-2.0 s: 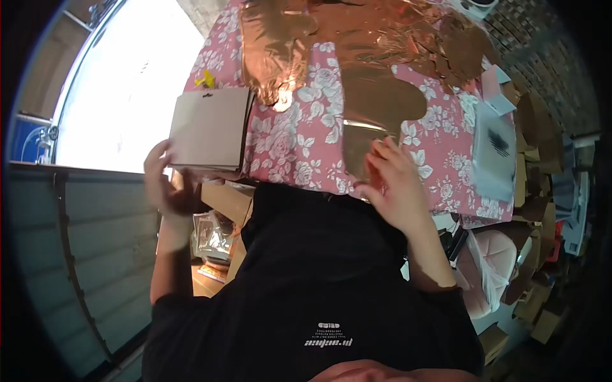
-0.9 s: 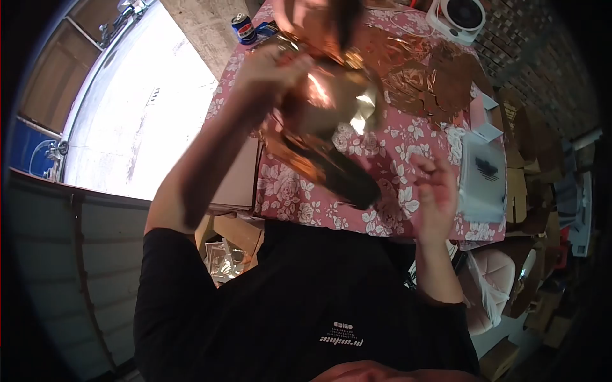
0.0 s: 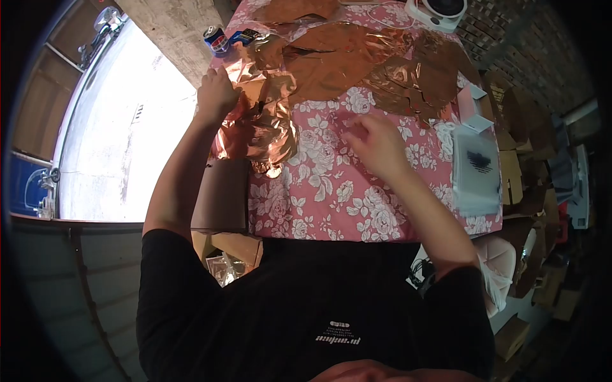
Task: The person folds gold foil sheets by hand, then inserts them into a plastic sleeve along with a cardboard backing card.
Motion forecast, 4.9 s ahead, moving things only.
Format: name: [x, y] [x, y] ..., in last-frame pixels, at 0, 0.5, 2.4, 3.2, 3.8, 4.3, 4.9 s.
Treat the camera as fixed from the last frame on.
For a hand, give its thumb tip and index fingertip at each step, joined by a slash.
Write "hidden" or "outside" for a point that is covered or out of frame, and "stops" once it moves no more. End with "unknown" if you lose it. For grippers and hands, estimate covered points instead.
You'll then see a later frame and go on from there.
gold foil balloon sheet: [260, 115] [249, 88] stops
gold foil letter A balloon: [330, 59] [332, 58] [327, 1] [336, 107] [351, 157] [348, 178] [348, 178]
gold foil balloon sheet with tab: [416, 76] [416, 76] [416, 76] [416, 76] [416, 76] [416, 76] [428, 90]
left hand: [238, 88]/[221, 71] [283, 93]/[280, 77] outside [333, 20]/[324, 18] [354, 107]/[348, 84] [400, 95]/[401, 80] [427, 77]/[420, 76]
right hand: [346, 139]/[353, 123] [337, 94]/[340, 95] [332, 115]/[342, 89] [412, 177]/[419, 177] [418, 197]/[435, 178] [424, 105]/[430, 104] [442, 89]/[451, 87]

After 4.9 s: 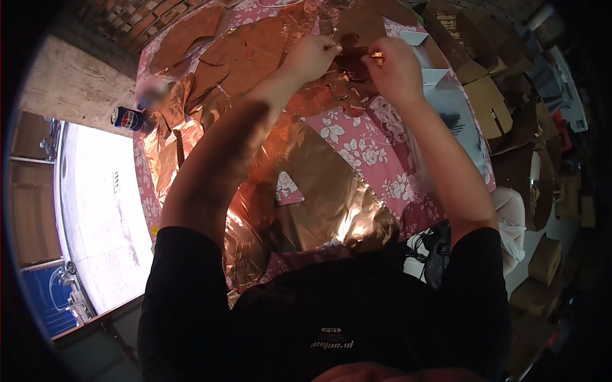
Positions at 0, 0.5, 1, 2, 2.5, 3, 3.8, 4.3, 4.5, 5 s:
gold foil balloon sheet with tab: [349, 62] [345, 65] [346, 64] [284, 258] [253, 263] [232, 277] [210, 305] [212, 305] [216, 302] [223, 314]
left hand: [340, 48]/[333, 50] [337, 45]/[333, 43] [342, 54]/[332, 49] [249, 153]/[243, 97] [201, 192]/[192, 173] [179, 214]/[174, 192] [178, 232]/[169, 181] [213, 203]/[202, 162] [220, 215]/[212, 163] [189, 193]/[207, 172]
right hand: [360, 58]/[373, 49] [351, 73]/[355, 69] [352, 52]/[356, 48] [299, 121]/[300, 105] [374, 138]/[381, 121] [331, 199]/[312, 127] [298, 193]/[307, 169] [273, 128]/[276, 68] [286, 134]/[245, 75] [316, 148]/[260, 79]

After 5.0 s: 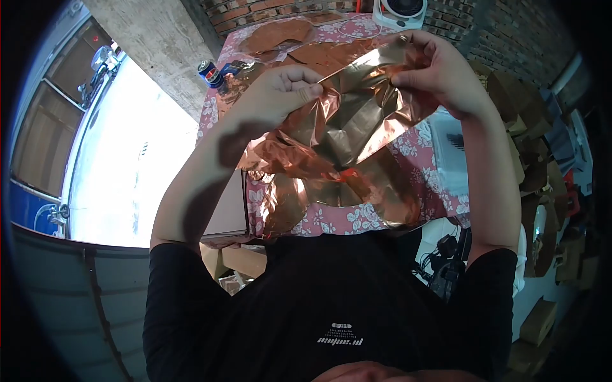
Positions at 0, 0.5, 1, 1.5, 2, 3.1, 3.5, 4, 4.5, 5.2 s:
gold foil balloon sheet with tab: [349, 115] [373, 119] [379, 126] [371, 123] [355, 125] [324, 121] [320, 133] [346, 177] [354, 168] [362, 166]
left hand: [319, 87]/[325, 89] [319, 115]/[345, 93] [356, 133]/[372, 113] [344, 85]/[334, 84] [329, 74]/[334, 74] [288, 58]/[297, 60] [276, 55]/[284, 55] [323, 121]/[318, 122] [331, 115]/[325, 114] [333, 113]/[326, 112]
right hand: [397, 80]/[381, 47] [404, 53]/[401, 36] [403, 56]/[402, 39] [404, 63]/[402, 45] [383, 96]/[375, 75] [368, 186]/[361, 151] [367, 194]/[370, 181] [383, 218]/[390, 200] [395, 197]/[398, 182] [407, 198]/[409, 182]

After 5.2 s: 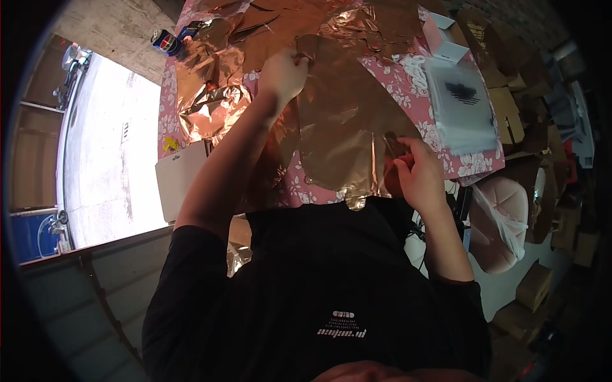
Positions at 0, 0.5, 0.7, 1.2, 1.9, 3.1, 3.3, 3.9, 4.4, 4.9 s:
gold foil balloon sheet: [210, 91] [210, 91] [210, 91] [210, 91] [215, 93] [219, 29] [265, 15] [393, 8] [358, 136] [356, 134]
gold foil balloon sheet with tab: [346, 119] [352, 121] [352, 123] [353, 122] [340, 112] [364, 202] stops
left hand: [304, 61]/[297, 60] [295, 67]/[289, 64] [295, 71]/[288, 66] [294, 68]/[289, 65] [207, 130]/[211, 123] [167, 64]/[159, 40] [247, 70]/[236, 50] [291, 4]/[290, 3] [292, 68]/[302, 59] [296, 65]/[302, 56]
right hand: [400, 159]/[402, 140] [406, 157]/[409, 135] [406, 159]/[410, 136] [409, 158]/[418, 133] [353, 146]/[354, 130] outside outside unknown

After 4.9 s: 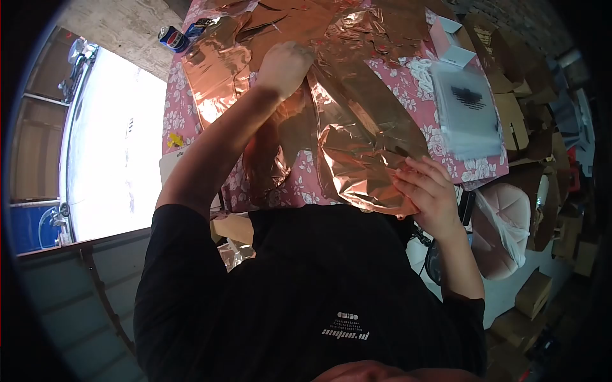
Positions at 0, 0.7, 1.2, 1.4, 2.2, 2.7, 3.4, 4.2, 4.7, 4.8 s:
gold foil balloon sheet: [361, 136] [361, 128] [360, 128] [360, 128] [367, 135] [366, 133] [374, 135] stops
left hand: [303, 65]/[309, 56] [303, 55]/[309, 49] [307, 59]/[310, 54] [308, 60]/[310, 56] [348, 100]/[347, 65] [347, 108]/[338, 67] [364, 139]/[359, 86] unknown
right hand: [405, 196]/[398, 182] [406, 186]/[395, 168] [410, 185]/[394, 171] [409, 186]/[392, 172] [418, 169]/[422, 151] [409, 166]/[414, 151] [408, 126]/[417, 120] [394, 132]/[415, 135] [395, 141]/[412, 143] [397, 141]/[417, 145]

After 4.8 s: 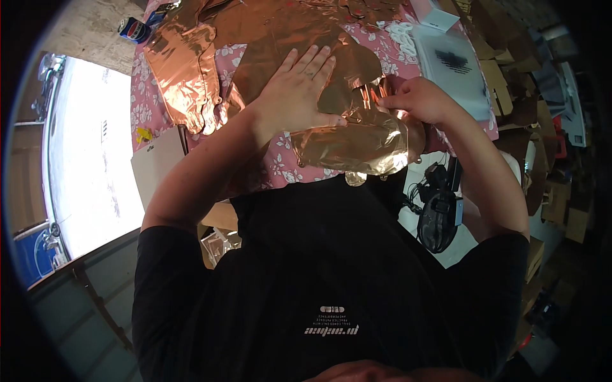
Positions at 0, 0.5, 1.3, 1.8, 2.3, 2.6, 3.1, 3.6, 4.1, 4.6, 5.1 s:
gold foil balloon sheet: [354, 105] [355, 106] [349, 104] [350, 105] [347, 107] [347, 107] [341, 106] [338, 102] [340, 107] [353, 106] [354, 107]
right hand: [382, 107]/[403, 110] [386, 95]/[390, 95] [386, 129]/[391, 88] [393, 130]/[391, 102] [387, 132]/[393, 89] [391, 129]/[402, 84] [382, 141]/[384, 114] [354, 155]/[371, 115] [358, 173]/[401, 127] [389, 133]/[400, 126] [398, 132]/[423, 113]

